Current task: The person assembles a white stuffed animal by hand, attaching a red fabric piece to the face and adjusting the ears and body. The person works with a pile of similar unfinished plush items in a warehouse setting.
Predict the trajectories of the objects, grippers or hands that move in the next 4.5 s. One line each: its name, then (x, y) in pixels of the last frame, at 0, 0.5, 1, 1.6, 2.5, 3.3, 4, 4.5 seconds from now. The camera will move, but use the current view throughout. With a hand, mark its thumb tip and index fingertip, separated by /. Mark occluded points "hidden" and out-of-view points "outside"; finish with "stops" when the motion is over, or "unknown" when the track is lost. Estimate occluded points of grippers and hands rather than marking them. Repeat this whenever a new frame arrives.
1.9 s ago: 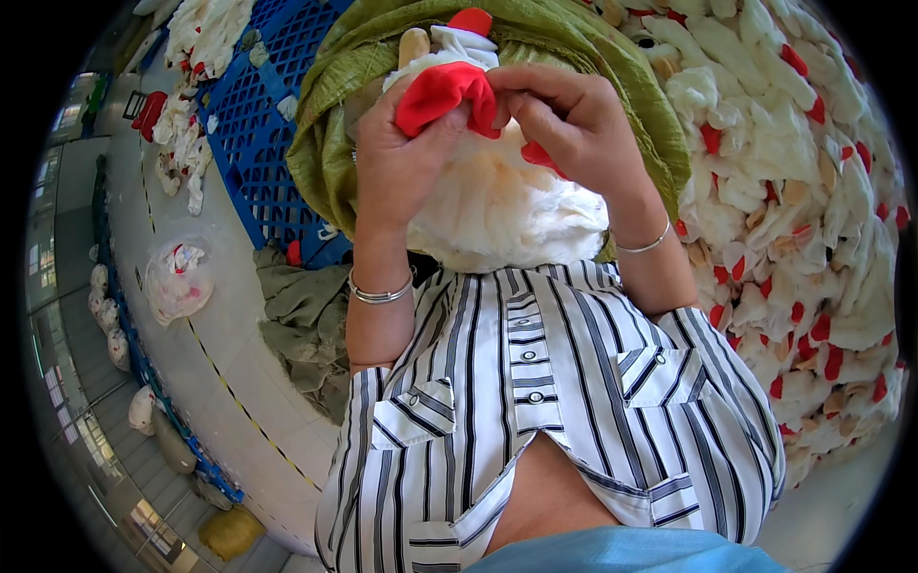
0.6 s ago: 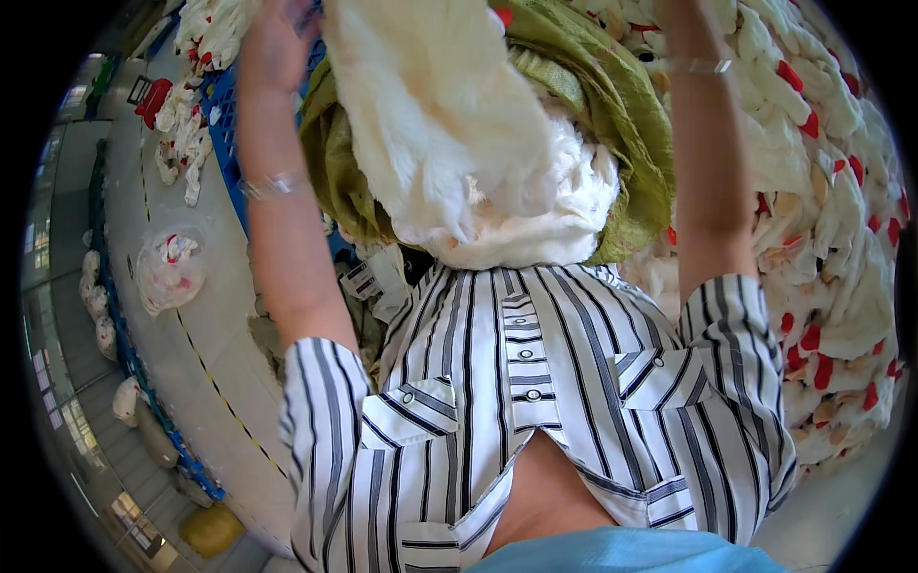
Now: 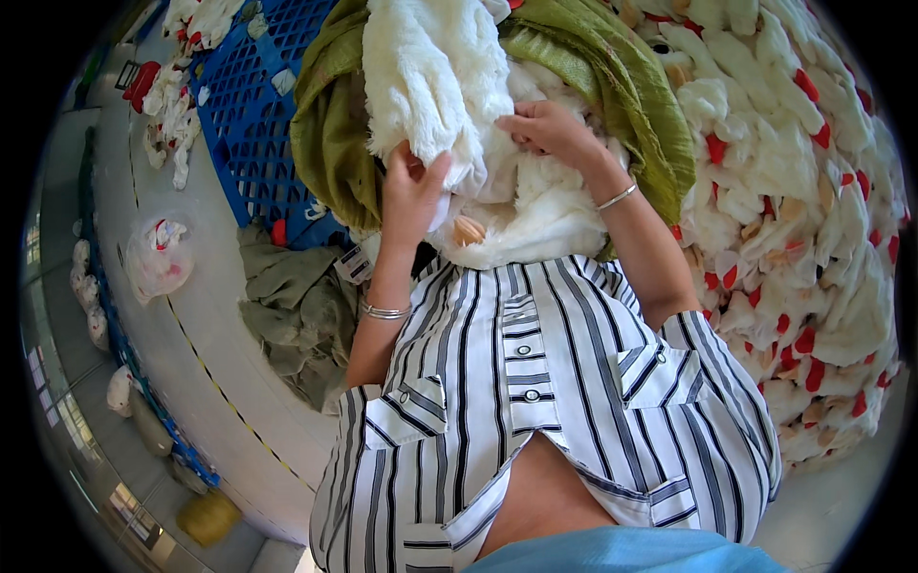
white plush lamb skin with red paws: (438, 86) (451, 91) (468, 130) (471, 129) (844, 116) hidden hidden hidden
white plush lamb skin with red paws: (531, 229) (531, 229) (531, 229) (531, 229) (531, 229) (573, 139) (483, 147) (553, 130)
white plush lamb skin with red paws: hidden hidden hidden hidden hidden hidden (345, 182) (386, 219)
left hand: (443, 155)/(427, 143) (343, 141)/(353, 133) (383, 178)/(383, 189) (395, 140)/(398, 159) (385, 117)/(394, 126) (506, 234)/(511, 173) (413, 181)/(422, 142) (478, 235)/(487, 187)
right hand: (502, 121)/(509, 135) (578, 60)/(559, 69) (579, 123)/(591, 135) (562, 117)/(571, 136) unknown

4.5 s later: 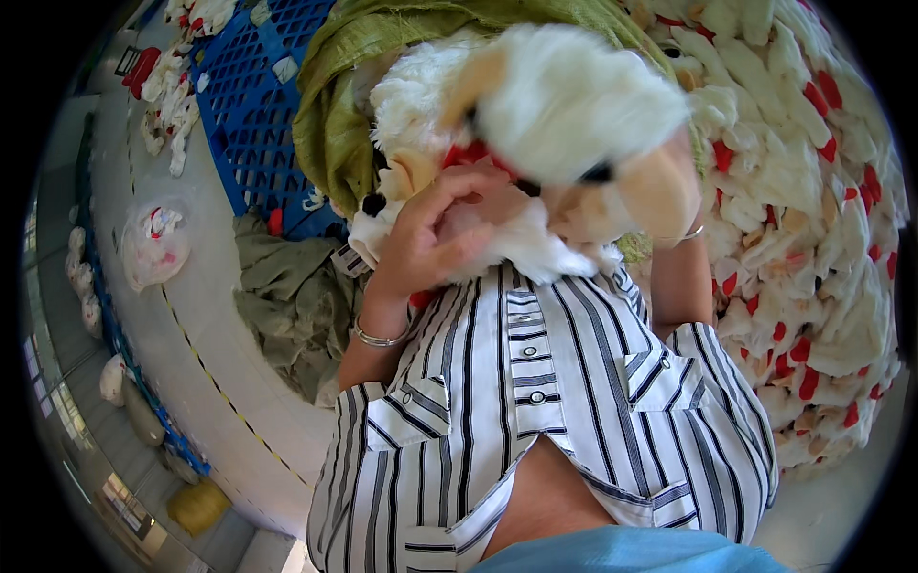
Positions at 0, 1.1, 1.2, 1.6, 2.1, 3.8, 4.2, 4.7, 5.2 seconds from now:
white plush lamb skin with red paws: (567, 129) (483, 165) (492, 159) (523, 151) (543, 172) (512, 165) (511, 165) (520, 168) (503, 178)
white plush lamb skin with red paws: (394, 215) (453, 251) stops
left hand: (486, 234)/(497, 184) (265, 178)/(277, 136) (319, 177)/(350, 136) (330, 128)/(379, 103) (480, 123)/(449, 46) (363, 150)/(364, 127) (499, 111)/(499, 107) (479, 133)/(481, 132) (444, 62)/(467, 83)
right hand: (600, 116)/(595, 83) (603, 120)/(586, 142) (592, 116)/(566, 142) (582, 113)/(574, 88) (624, 115)/(576, 58) (645, 17)/(623, 21) outside (566, 69)/(572, 65) (459, 116)/(482, 126)

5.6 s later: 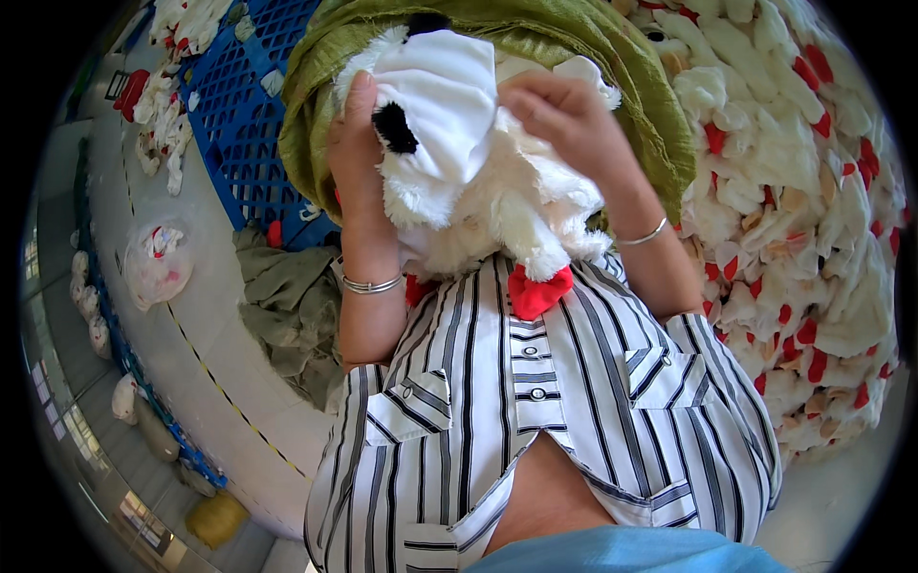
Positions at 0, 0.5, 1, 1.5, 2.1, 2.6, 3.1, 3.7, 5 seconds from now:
white plush lamb skin with red paws: (473, 150) (473, 157) (478, 158) (449, 101) (456, 110) (482, 109) (440, 101) (489, 124) (502, 122)
left hand: (357, 78)/(391, 77) (394, 76)/(422, 77) (418, 75)/(449, 77) outside (418, 65)/(421, 62) (476, 72)/(481, 54) (550, 116)/(541, 88) (516, 95)/(509, 78) (541, 82)/(537, 70)
right hand: (513, 90)/(504, 101) (473, 150)/(454, 114) (474, 130)/(465, 138) outside (538, 161)/(544, 106) (604, 92)/(600, 72) (583, 100)/(578, 75) (596, 58)/(619, 73) (548, 67)/(544, 58)

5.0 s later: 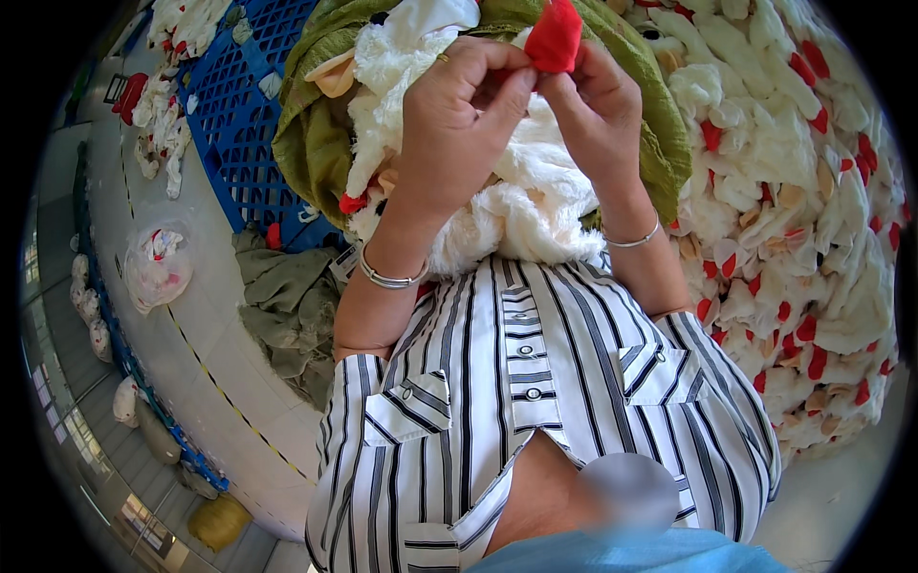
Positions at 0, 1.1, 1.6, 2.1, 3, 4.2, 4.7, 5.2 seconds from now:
white plush lamb skin with red paws: (495, 122) (480, 118) (470, 76) (508, 89) (478, 93) hidden hidden hidden
white plush lamb skin with red paws: (488, 229) (488, 229) (488, 229) (488, 229) (488, 229) (488, 229) (488, 229) (467, 253)
left hand: (532, 82)/(528, 70) (419, 35)/(415, 8) (247, 140)/(245, 125) unknown
right hand: (539, 67)/(536, 58) (506, 30)/outside outside unknown

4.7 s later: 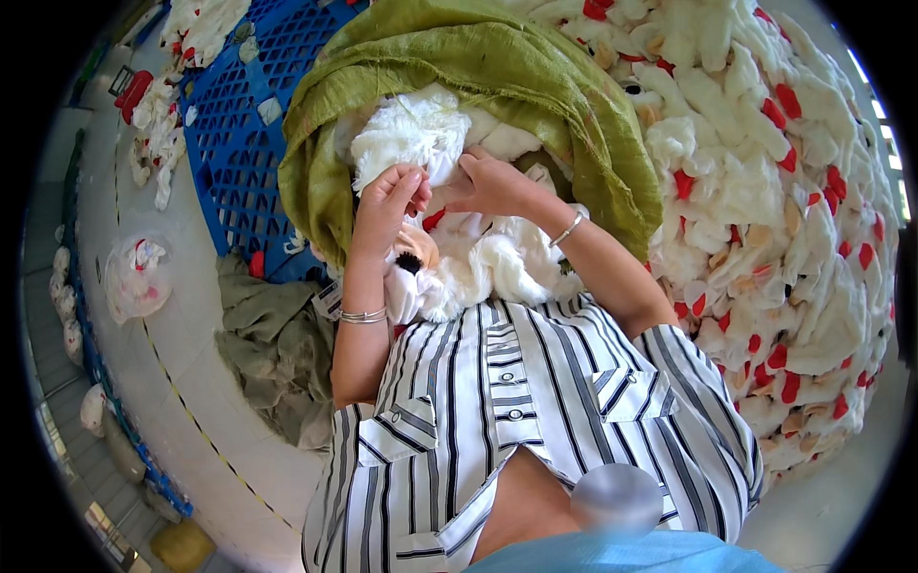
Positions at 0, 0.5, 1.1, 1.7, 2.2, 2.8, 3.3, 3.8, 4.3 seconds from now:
white plush lamb skin with red paws: (473, 269) (467, 291) (492, 196) (549, 226) (608, 231) (632, 283) (537, 232) (712, 295) (641, 332)
left hand: (414, 173)/(424, 179) (410, 164)/(422, 171) (417, 200)/(415, 178) (413, 186)/(404, 161) (341, 175)/(376, 186) (506, 189)/(495, 153) (392, 160)/(398, 137) (402, 212)/(404, 182) (474, 147)/(467, 130)
right hand: (455, 201)/(465, 169) (460, 281)/(458, 265) (538, 181)/(526, 155) (540, 153)/(506, 150) (550, 163)/(538, 145) (504, 180)/(495, 159) (527, 141)/(523, 145) (734, 116)/(707, 125) (547, 151)/(509, 106)

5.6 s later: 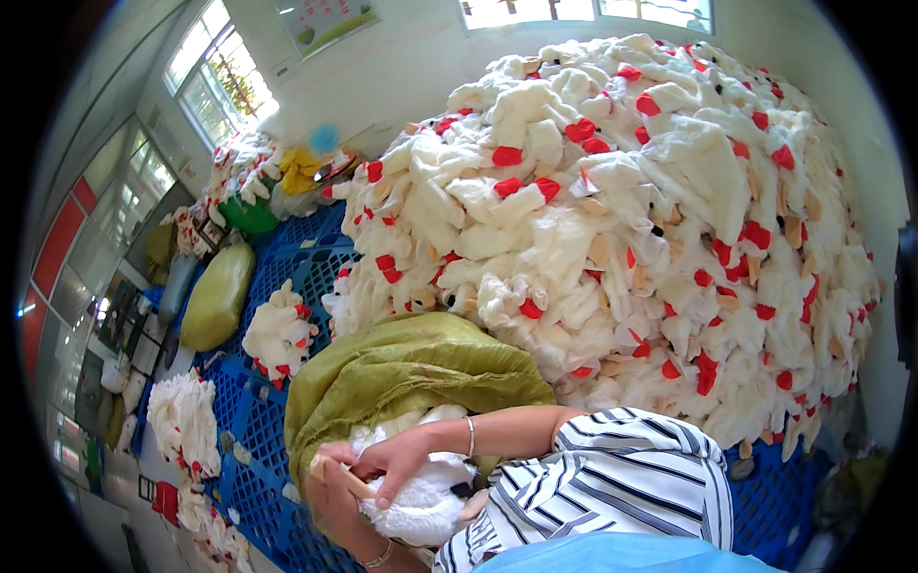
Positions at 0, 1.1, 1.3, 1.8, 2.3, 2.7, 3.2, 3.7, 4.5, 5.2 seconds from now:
white plush lamb skin with red paws: (416, 499) (396, 459) (390, 461) (406, 459) (372, 480) (373, 495) (385, 497) (395, 499) (374, 471) (376, 470)
left hand: (325, 461)/(345, 462) (428, 485)/(375, 463) (403, 481)/(376, 466) (426, 490)/(378, 474) (304, 528)/(312, 513) (337, 560)/(337, 555) (366, 489)/(356, 480) (353, 474)/(359, 469) (309, 461)/(313, 463) (356, 509)/(341, 504)
right hand: (385, 507)/(361, 495) (374, 394)/(373, 406) (379, 400)/(378, 412) (381, 386)/(374, 396) (372, 372)/(371, 380) (374, 404)/(371, 409) (342, 427)/(344, 432) (397, 487)/(394, 487) (389, 422)/(392, 432) (434, 473)/(412, 461)

